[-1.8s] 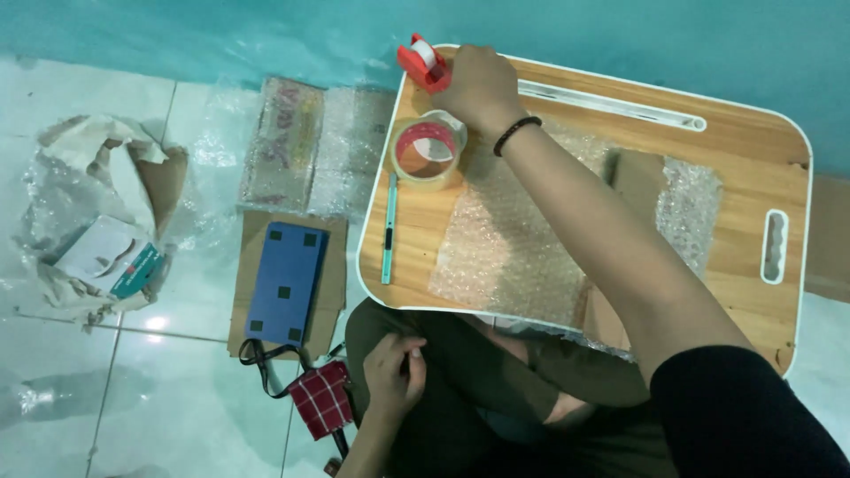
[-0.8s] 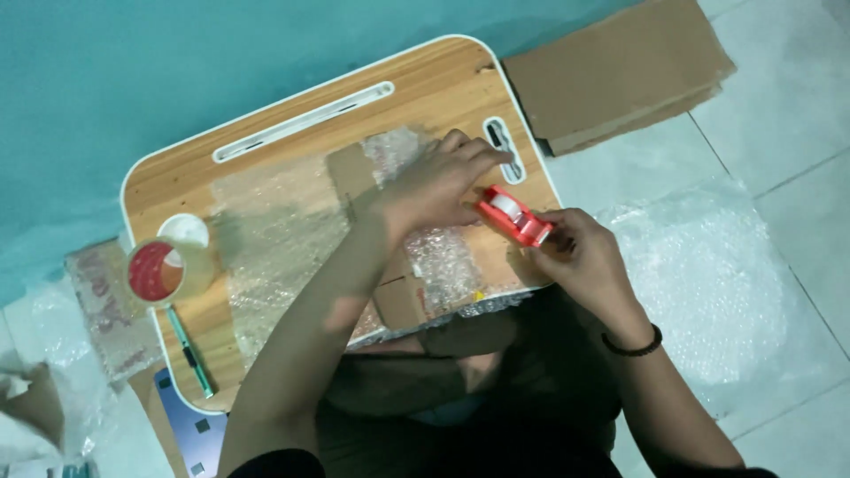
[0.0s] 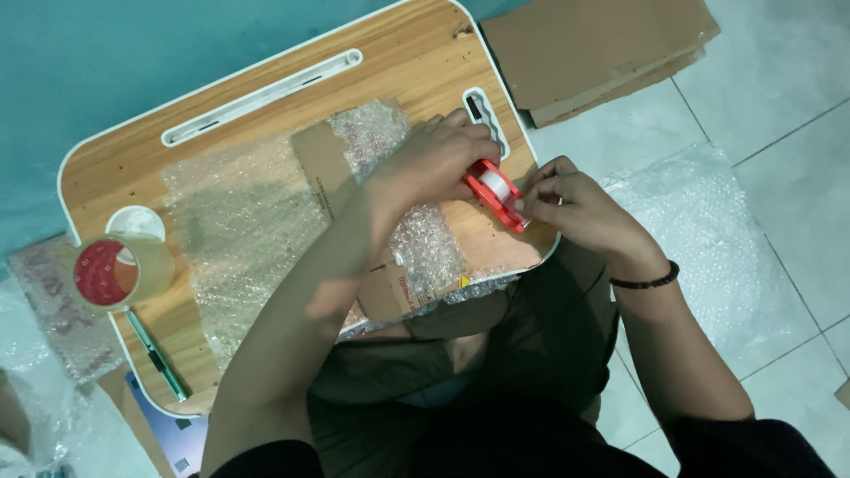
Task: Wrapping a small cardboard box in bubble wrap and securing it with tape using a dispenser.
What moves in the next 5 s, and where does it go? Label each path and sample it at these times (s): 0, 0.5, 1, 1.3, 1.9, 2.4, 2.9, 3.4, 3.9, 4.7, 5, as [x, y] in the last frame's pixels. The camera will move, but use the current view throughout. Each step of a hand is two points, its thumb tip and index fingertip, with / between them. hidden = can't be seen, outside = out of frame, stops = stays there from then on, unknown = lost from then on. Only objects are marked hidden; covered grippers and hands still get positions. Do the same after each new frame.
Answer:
small clear tape piece: hidden hidden hidden hidden hidden [553, 152] [550, 152] [565, 183] [562, 184] [564, 185] hidden
small clear tape piece: hidden hidden hidden hidden hidden hidden hidden hidden hidden [538, 217] [585, 219]
left hand: [468, 201]/[491, 171] [469, 199]/[492, 171] [469, 194]/[492, 165] [470, 193]/[494, 162] [472, 192]/[496, 158] [469, 198]/[493, 161] [468, 197]/[497, 159] [467, 195]/[495, 160] [467, 192]/[496, 158] [470, 181]/[498, 159] [473, 194]/[500, 150]
right hand: [522, 205]/[527, 218] [546, 218]/[552, 240] [541, 224]/[552, 242] [536, 221]/[551, 235] [545, 228]/[558, 241] [540, 179]/[551, 157] [531, 197]/[549, 155] [544, 222]/[562, 185] [542, 227]/[557, 188] [543, 223]/[563, 189] [567, 240]/[622, 199]

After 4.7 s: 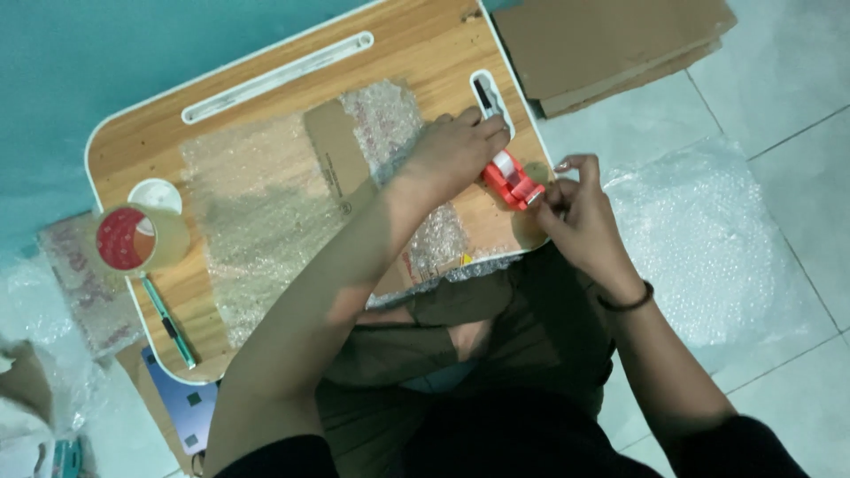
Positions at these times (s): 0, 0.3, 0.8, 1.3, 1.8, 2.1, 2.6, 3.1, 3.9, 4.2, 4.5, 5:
red tape dispenser: [510, 181] [509, 178] [509, 156] [215, 145] [94, 153] stops
small flat cardboard box: [372, 181] [372, 181] [372, 181] [372, 181] [372, 181] [372, 181] [372, 181] [372, 181] [374, 195] [377, 189] [375, 192] [359, 204]
bubble wrap sheet: [308, 207] [308, 207] [308, 207] [308, 207] [308, 207] [308, 207] [308, 207] [308, 207] [311, 221] [313, 218] [313, 220] [306, 225]
small clear tape piece: [537, 199] [582, 201] hidden hidden hidden hidden hidden [413, 12] hidden hidden hidden hidden
left hand: [471, 166]/[499, 145] [474, 178]/[501, 136] [456, 252]/[464, 204] [298, 419]/[286, 409] [297, 419]/[288, 411] [291, 422]/[282, 415] [285, 414]/[281, 408] [286, 375]/[273, 362] [268, 299]/[224, 280] stops
right hand: [541, 206]/[561, 171] [564, 222]/[618, 181] [529, 195]/[597, 149] [271, 154]/[240, 80] [143, 140]/[61, 91] [161, 150]/[68, 82] outside [423, 19]/outside [331, 261]/[340, 166] [340, 252]/[351, 150] [338, 255]/[361, 151] [351, 249]/[358, 148]

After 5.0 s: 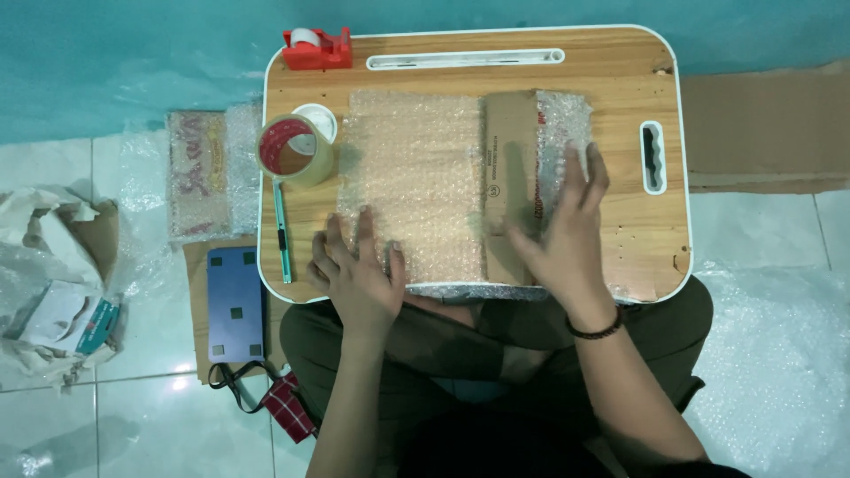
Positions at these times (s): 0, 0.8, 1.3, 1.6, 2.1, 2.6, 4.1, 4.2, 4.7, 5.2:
left hand: [395, 243]/[366, 209] [396, 243]/[367, 207] [394, 242]/[366, 206] [393, 243]/[350, 204] [429, 226]/[413, 181] [512, 200]/[476, 174] [491, 200]/[494, 168] [490, 205]/[491, 168] stops
right hand: [506, 225]/[572, 140] [591, 202]/[627, 146] [554, 212]/[572, 157] [592, 220]/[648, 162] [590, 234]/[637, 169] [590, 214]/[643, 154] [575, 211]/[627, 155] [575, 211]/[628, 156] [575, 213]/[623, 158] [568, 217]/[622, 158]

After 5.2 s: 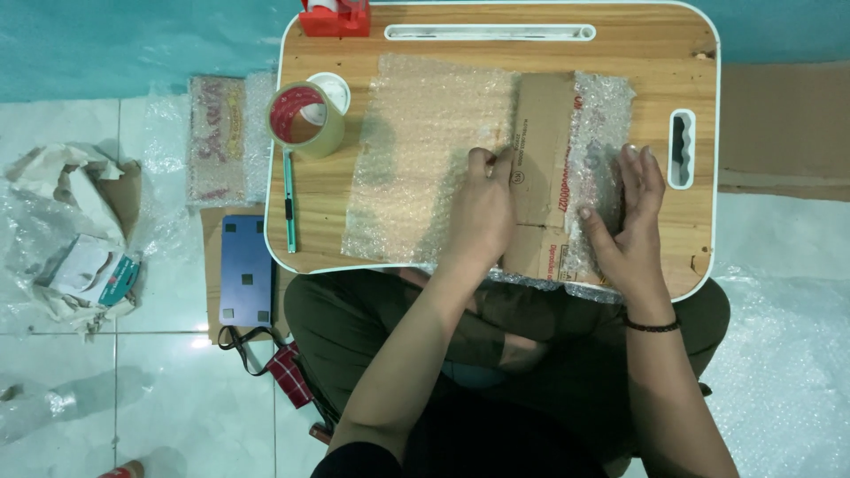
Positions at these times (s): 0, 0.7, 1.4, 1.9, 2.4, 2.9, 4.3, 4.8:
small clear tape piece: hidden hidden hidden hidden hidden hidden [602, 236] [568, 230]
left hand: [496, 190]/[506, 151] [493, 188]/[501, 148] [502, 195]/[510, 154] [497, 197]/[506, 153] [498, 197]/[507, 153] [497, 198]/[506, 152] [610, 256]/[603, 232] [572, 225]/[567, 241]
right hand: [584, 209]/[648, 148] [608, 202]/[666, 149] [587, 209]/[645, 149] [578, 206]/[611, 143] [576, 206]/[609, 142] [579, 205]/[600, 139] [609, 291]/[693, 229] [657, 256]/[740, 207]

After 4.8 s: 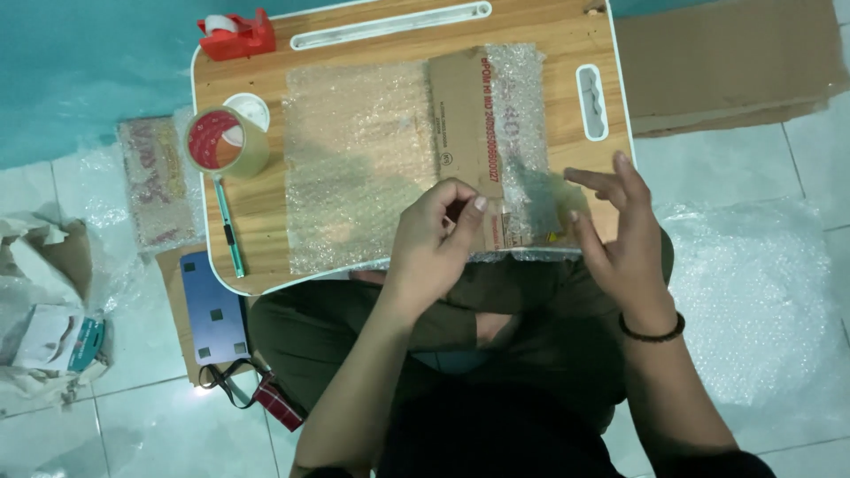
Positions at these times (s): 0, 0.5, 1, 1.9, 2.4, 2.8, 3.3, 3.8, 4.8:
small clear tape piece: hidden hidden hidden hidden hidden hidden [504, 221] [384, 269] [403, 235]
small clear tape piece: [490, 204] [502, 205] [507, 213] [502, 215] [496, 213] [493, 222] stops
left hand: [480, 199]/[482, 215] [499, 203]/[494, 217] [512, 211]/[498, 220] [511, 211]/[474, 212] [496, 201]/[473, 221] [485, 201]/[475, 219] [492, 226]/[492, 221] [374, 260]/[386, 270] [405, 230]/[400, 214]
right hand: [576, 212]/[627, 150] [525, 219]/[536, 146] [516, 225]/[533, 149] [517, 227]/[528, 151] [515, 228]/[531, 149] [518, 226]/[534, 157] [537, 270]/[487, 216] [509, 262]/[509, 219] [497, 239]/[518, 195]

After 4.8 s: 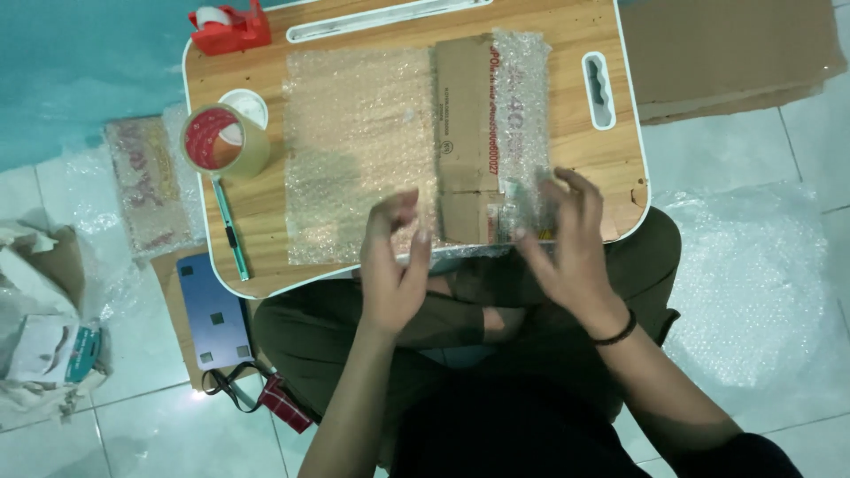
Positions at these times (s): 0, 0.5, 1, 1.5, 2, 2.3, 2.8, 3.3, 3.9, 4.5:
small flat cardboard box: [493, 139] [498, 133] [501, 134] [503, 132] [506, 133] [509, 132] [518, 135] stops
bubble wrap sheet: [417, 149] [428, 143] [429, 144] [431, 143] [434, 142] [441, 142] [447, 143] stops
small clear tape piece: [422, 228] [453, 165] [449, 160] [451, 161] [453, 159] [454, 155] [491, 114] [514, 82] [517, 86] [509, 100]
left hand: [425, 223]/[418, 207] [456, 167]/[440, 146] [451, 164]/[444, 135] [449, 172]/[441, 135] [448, 169]/[442, 133] [449, 165]/[446, 134] [484, 126]/[476, 125] [510, 87]/[499, 111] [513, 89]/[496, 109] [508, 103]/[485, 117]
right hand: [515, 229]/[537, 183] [553, 145]/[556, 102] [549, 147]/[556, 105] [537, 156]/[534, 120] [535, 159]/[523, 79] [532, 159]/[523, 82] [523, 162]/[527, 78] [523, 166]/[525, 70] stops

